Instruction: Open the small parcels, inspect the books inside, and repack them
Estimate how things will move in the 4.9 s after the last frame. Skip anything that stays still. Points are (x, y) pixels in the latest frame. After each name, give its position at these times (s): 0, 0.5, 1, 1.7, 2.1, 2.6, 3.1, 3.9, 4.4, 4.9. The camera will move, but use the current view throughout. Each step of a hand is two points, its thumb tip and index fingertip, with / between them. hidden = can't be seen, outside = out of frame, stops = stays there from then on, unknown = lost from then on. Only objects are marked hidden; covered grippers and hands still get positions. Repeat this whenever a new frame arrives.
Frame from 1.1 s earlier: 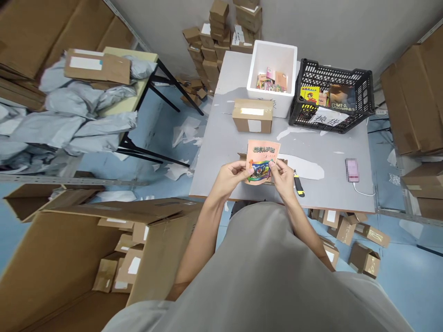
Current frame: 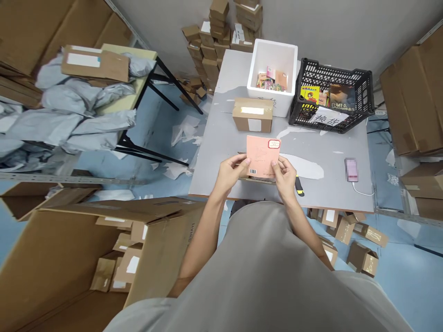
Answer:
pink picture booklet: (262, 157) (258, 155) (262, 150) (265, 158) (264, 158) (258, 171) (266, 162) (275, 157) (257, 149) (247, 160)
left hand: (253, 159)/(250, 156) (251, 160)/(249, 159) (264, 169)/(264, 162) (262, 170)/(257, 170) (253, 161)/(249, 163) (249, 162)/(249, 161) (248, 161)/(251, 162) (276, 176)/(281, 175) (254, 154)/(249, 151) unknown
right hand: (273, 160)/(270, 156) (275, 159)/(275, 153) (263, 163)/(261, 159) (270, 158)/(266, 156) (275, 161)/(269, 158) (277, 178)/(266, 168) (280, 162)/(272, 168) (266, 158)/(260, 158) (270, 161)/(268, 160) (263, 177)/(256, 176)

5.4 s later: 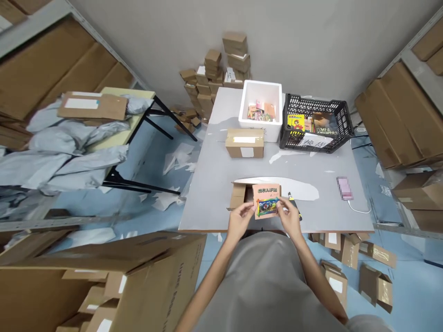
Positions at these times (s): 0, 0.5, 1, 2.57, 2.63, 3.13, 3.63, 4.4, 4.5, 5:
pink picture booklet: (267, 200) (263, 191) (261, 158) (271, 113) (271, 113) (271, 113) hidden hidden hidden hidden
small open cardboard box: (246, 196) (246, 196) (246, 196) (256, 197) (256, 198) (294, 230) (351, 313) (409, 298) (412, 294) (412, 300)
left hand: (257, 206)/(256, 205) (255, 198)/(255, 186) (250, 165)/(250, 152) (231, 197)/(233, 198) (232, 200)/(232, 199) (276, 240)/(263, 220) (334, 313)/(318, 284) unknown
right hand: (275, 203)/(274, 198) (269, 198)/(267, 186) (268, 167)/(268, 156) (278, 195)/(275, 195) (279, 196)/(276, 195) (312, 234)/(311, 226) (377, 323)/(370, 314) (442, 315)/(432, 316) (442, 315)/(434, 315) (426, 295)/(420, 292)

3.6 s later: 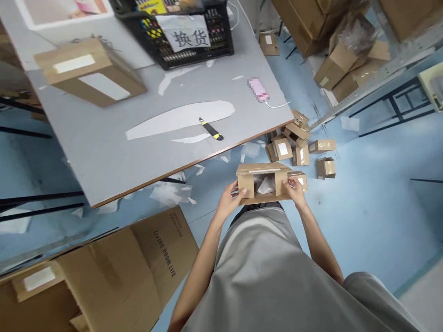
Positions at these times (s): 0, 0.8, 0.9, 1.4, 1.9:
small open cardboard box: (263, 183) (324, 158) (326, 155) (326, 159) hidden
right hand: (282, 179)/(285, 178) (343, 158)/(339, 162) (345, 158)/(342, 161) (334, 150)/(332, 151) (265, 149)/(263, 149)

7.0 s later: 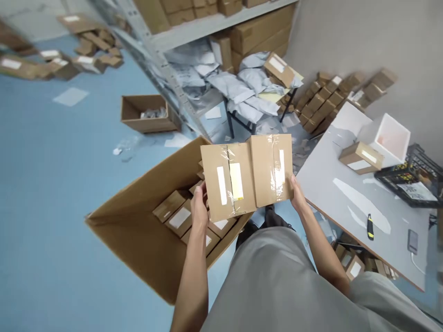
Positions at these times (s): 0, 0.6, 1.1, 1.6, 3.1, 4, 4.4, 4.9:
pair of taped cardboard parcels: (249, 175) (337, 179) (340, 179) (344, 177) stops
small parcel with white label: hidden (221, 168) (221, 168) (221, 168) (209, 170) (297, 160) (390, 191) (401, 212)
left hand: (198, 187)/(210, 181) (319, 166)/(316, 170) (320, 175)/(313, 171) (264, 197)/(256, 193) (221, 188)/(214, 183) (277, 189)/(272, 176) (373, 208)/(370, 193) (388, 220)/(387, 211)
right hand: (290, 175)/(283, 168) (364, 190)/(356, 190) (366, 186)/(364, 186) (285, 183)/(281, 181) (219, 183)/(220, 176) (311, 185)/(306, 173) (400, 213)/(391, 203) (409, 225)/(400, 226)

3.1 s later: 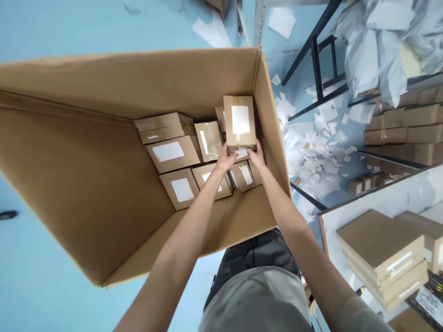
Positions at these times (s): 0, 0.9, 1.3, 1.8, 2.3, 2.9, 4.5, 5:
small parcel with white label: (239, 122) outside outside outside (392, 305) (388, 307) stops
left hand: (238, 155)/(233, 141) outside outside outside/(403, 330) (362, 307)/(365, 298) (322, 270)/(314, 260) (210, 191)/(205, 191) (209, 191)/(205, 191)
right hand: (240, 149)/(247, 137) outside outside outside (381, 316)/(378, 306) (352, 272)/(344, 260) (232, 197)/(235, 193) (223, 186)/(225, 183)

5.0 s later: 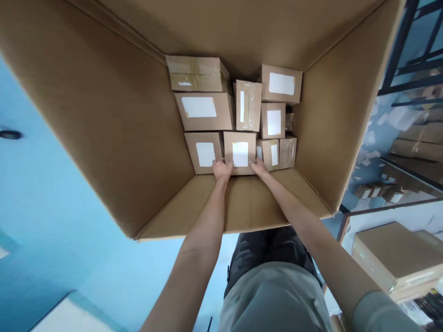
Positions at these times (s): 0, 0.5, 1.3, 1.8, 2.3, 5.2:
small parcel with white label: (378, 306) (378, 306) (378, 306) hidden hidden (345, 271)
taller parcel with two white labels: (240, 153) (263, 171) outside outside outside (392, 305)
left hand: (231, 162)/(226, 160) (238, 174)/(230, 165) outside/(420, 330) unknown
right hand: (248, 161)/(249, 158) (272, 181)/(282, 162) outside outside outside (366, 304)/(356, 288)

